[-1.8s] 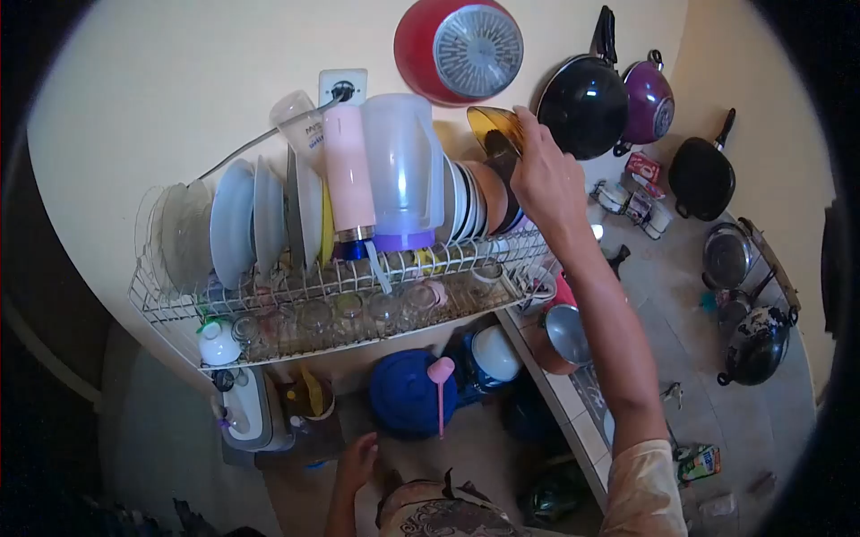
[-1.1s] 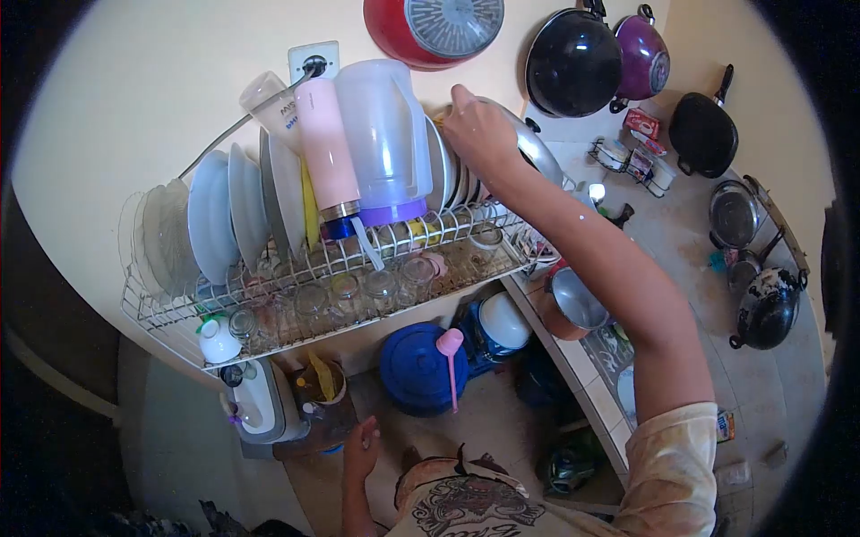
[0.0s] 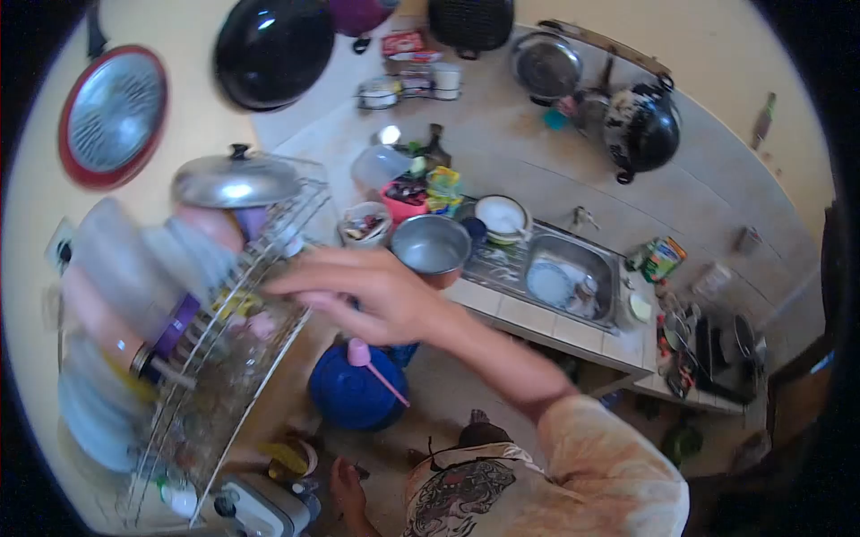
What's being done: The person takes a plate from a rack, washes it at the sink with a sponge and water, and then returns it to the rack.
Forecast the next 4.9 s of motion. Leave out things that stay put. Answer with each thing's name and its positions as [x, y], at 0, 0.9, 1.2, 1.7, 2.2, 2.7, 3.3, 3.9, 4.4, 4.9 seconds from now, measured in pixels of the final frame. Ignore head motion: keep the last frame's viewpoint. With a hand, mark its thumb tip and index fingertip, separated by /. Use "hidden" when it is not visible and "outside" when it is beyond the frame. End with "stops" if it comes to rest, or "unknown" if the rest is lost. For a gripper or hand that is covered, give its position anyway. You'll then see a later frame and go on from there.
white plate with blue floral rim: [548, 282] [548, 282] [548, 282] [550, 291] [563, 277] [563, 263] [553, 245] [555, 258] [552, 256] [546, 260]
clear glass bowl: hidden hidden hidden hidden hidden [589, 263] [589, 263] [559, 281] [553, 276] [567, 264]
left hand: [352, 466]/[342, 456] [553, 291]/[546, 284] [541, 282]/[528, 292] [533, 297]/[528, 303] [555, 276]/[546, 278] [556, 254]/[545, 254] [544, 244]/[533, 239] [544, 260]/[534, 253] [539, 259]/[529, 254] [531, 261]/[521, 257]
right hand: [313, 305]/[284, 285] [630, 337]/[631, 323] [648, 328]/[647, 317] [629, 349]/[632, 341] [622, 332]/[623, 326] [639, 322]/[638, 314] [644, 287]/[643, 283] [569, 273]/[567, 275] [568, 272]/[567, 273] [577, 263]/[577, 262]

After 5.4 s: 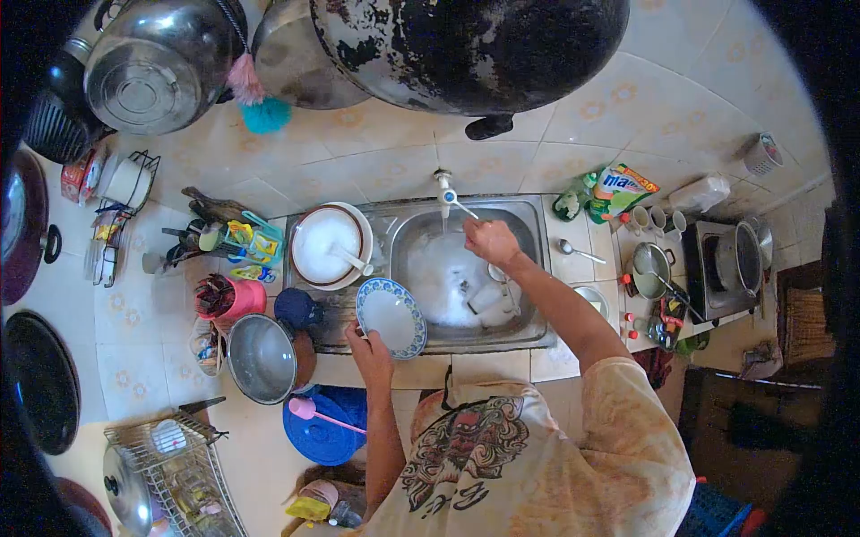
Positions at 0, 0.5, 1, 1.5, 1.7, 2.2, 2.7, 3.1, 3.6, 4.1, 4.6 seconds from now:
white plate with blue floral rim: [391, 320] [392, 316] [392, 319] [389, 321] [386, 323] [371, 339] [338, 341] [328, 350] [287, 358] [256, 377] [278, 355]
clear glass bowl: [442, 266] [444, 255] [440, 250] [448, 249] [441, 246] [432, 267] [443, 266] [440, 259] [387, 329] [352, 329] [352, 329]
left hand: [370, 332]/[358, 321] [371, 329]/[359, 316] [371, 334]/[360, 321] [370, 336]/[357, 321] [365, 340]/[352, 326] [352, 357]/[338, 342] [315, 366]/[302, 352] [304, 383]/[292, 370] [266, 397]/[252, 389] [247, 423]/[238, 413] [253, 395]/[253, 375]
right hand: [470, 240]/[469, 232] [477, 230]/[482, 226] [467, 229]/[470, 224] [477, 217]/[481, 210] [477, 229]/[478, 225] [472, 256]/[471, 245] [478, 249]/[480, 244] [478, 250]/[479, 247] [424, 307]/[424, 303] [403, 322]/[400, 312] [550, 356]/[559, 331]

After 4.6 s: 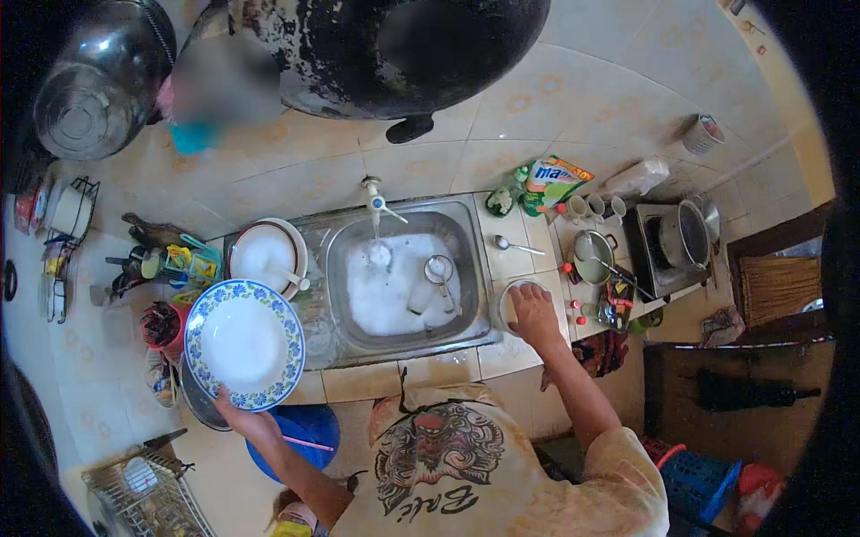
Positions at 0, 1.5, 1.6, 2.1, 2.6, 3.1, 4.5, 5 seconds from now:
white plate with blue floral rim: [245, 345] [242, 383] [241, 382] [245, 380] [240, 378] [242, 371] [247, 370] [254, 375]
yellow sponge: hidden [378, 274] [365, 290] [320, 297] [303, 295] [401, 267] [329, 300] [313, 287]
left hand: [219, 388]/[217, 372] [231, 437]/[223, 424] [231, 435]/[222, 422] [231, 434]/[218, 421] [227, 428]/[214, 419] [226, 415]/[215, 406] [230, 418]/[216, 410] [238, 424]/[228, 416]
right hand: [511, 322]/[514, 295] [371, 242]/[358, 258] [355, 258]/[342, 270] [289, 296]/[294, 302] [258, 293]/[268, 296] [389, 246]/[374, 254] [289, 293]/[302, 304] [250, 284]/[270, 295]

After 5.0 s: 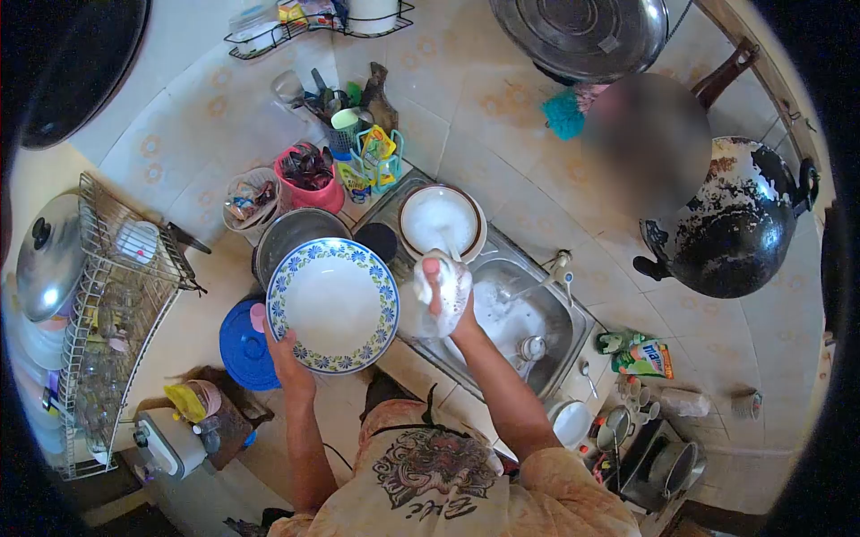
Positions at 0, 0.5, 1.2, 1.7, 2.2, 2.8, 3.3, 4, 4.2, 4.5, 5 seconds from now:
white plate with blue floral rim: [333, 306] [386, 306] [413, 327] [442, 332] [475, 336] [460, 341] [469, 343] [523, 341] [530, 342] [521, 341] [524, 331]
yellow sponge: [441, 282] [498, 339] [532, 286] [536, 375] [558, 419] hidden hidden [605, 358] [595, 333] [600, 322] [604, 340]
left hand: [284, 332]/[277, 311] [338, 316]/[330, 294] [365, 336]/[354, 308] [405, 328]/[399, 305] [443, 323]/[439, 298] [428, 332]/[418, 306] [438, 335]/[433, 309] [498, 326]/[497, 312] [506, 326]/[506, 315] [500, 328]/[500, 318] [498, 322]/[499, 314]
right hand: [420, 262]/[418, 275] [502, 328]/[506, 323] [552, 282]/[536, 270] [552, 364]/[546, 358] [564, 403]/[562, 406] [534, 413]/[534, 412] [541, 417]/[544, 408] [607, 355]/[596, 343] [595, 327]/[595, 311] [597, 304]/[593, 297] [609, 333]/[612, 318]

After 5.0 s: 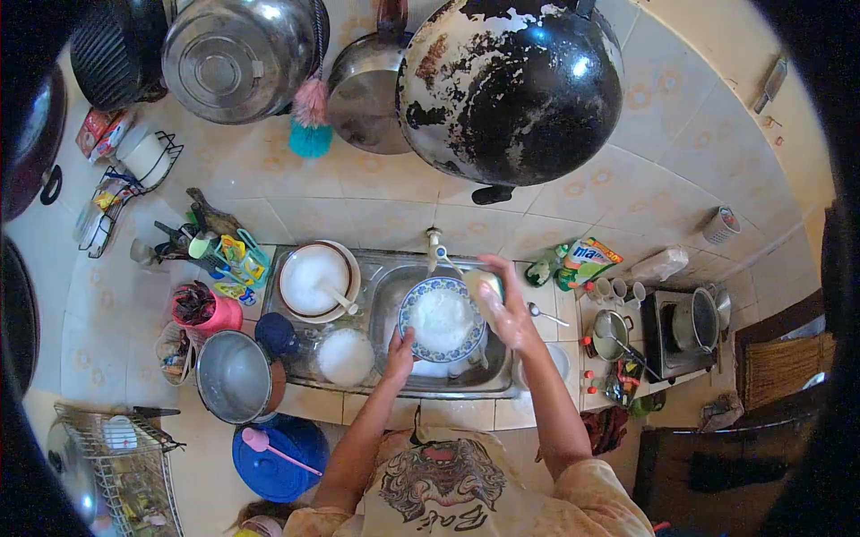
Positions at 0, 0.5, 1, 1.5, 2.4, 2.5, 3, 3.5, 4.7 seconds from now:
white plate with blue floral rim: [441, 320] [440, 329] [418, 327] [419, 333] [414, 326] [413, 322] [439, 336] [432, 339] [412, 323]
yellow sponge: [484, 291] [543, 341] [536, 345] [568, 348] [538, 356] [536, 356] [500, 329] [437, 310] [435, 338]
left hand: [410, 328]/[410, 320] [414, 340]/[410, 334] [409, 334]/[396, 312] [395, 341]/[392, 340] [403, 344]/[395, 316] [400, 340]/[392, 314] [401, 334]/[412, 334] [402, 341]/[405, 335] [366, 333]/[379, 323]
right hand: [481, 283]/[481, 265] [552, 325]/[552, 314] [542, 341]/[547, 327] [571, 344]/[583, 330] [532, 363]/[544, 349] [530, 364]/[542, 349] [509, 333]/[528, 304] [437, 331]/[444, 310] [428, 352]/[426, 330]

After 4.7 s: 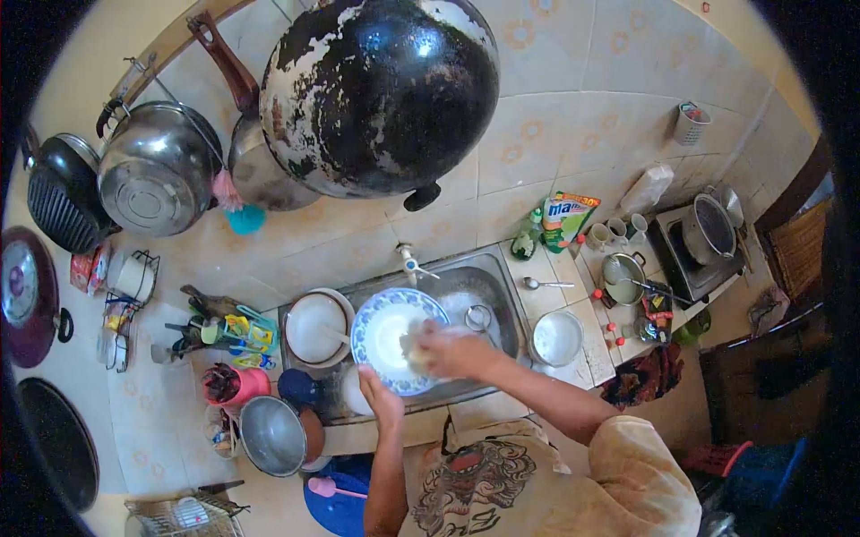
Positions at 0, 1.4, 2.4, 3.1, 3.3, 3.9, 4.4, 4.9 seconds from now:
white plate with blue floral rim: [400, 341] [404, 326] [393, 340] [391, 356] [386, 347] [406, 351] [387, 358] [385, 348]
yellow sponge: [418, 350] [377, 351] [371, 339] [386, 332] [369, 368] [365, 364] [400, 344] [392, 360]
left hand: [359, 364]/[373, 350] [358, 355]/[375, 342] [354, 370]/[361, 343] [354, 344]/[382, 320] [345, 359]/[377, 327] [340, 371]/[368, 329] [330, 371]/[365, 331] [333, 360]/[364, 331]
right hand: [416, 365]/[406, 346] [389, 370]/[376, 342] [376, 360]/[357, 332] [390, 356]/[360, 328] [380, 379]/[353, 347] [380, 379]/[359, 345] [411, 366]/[383, 342] [390, 374]/[372, 352]

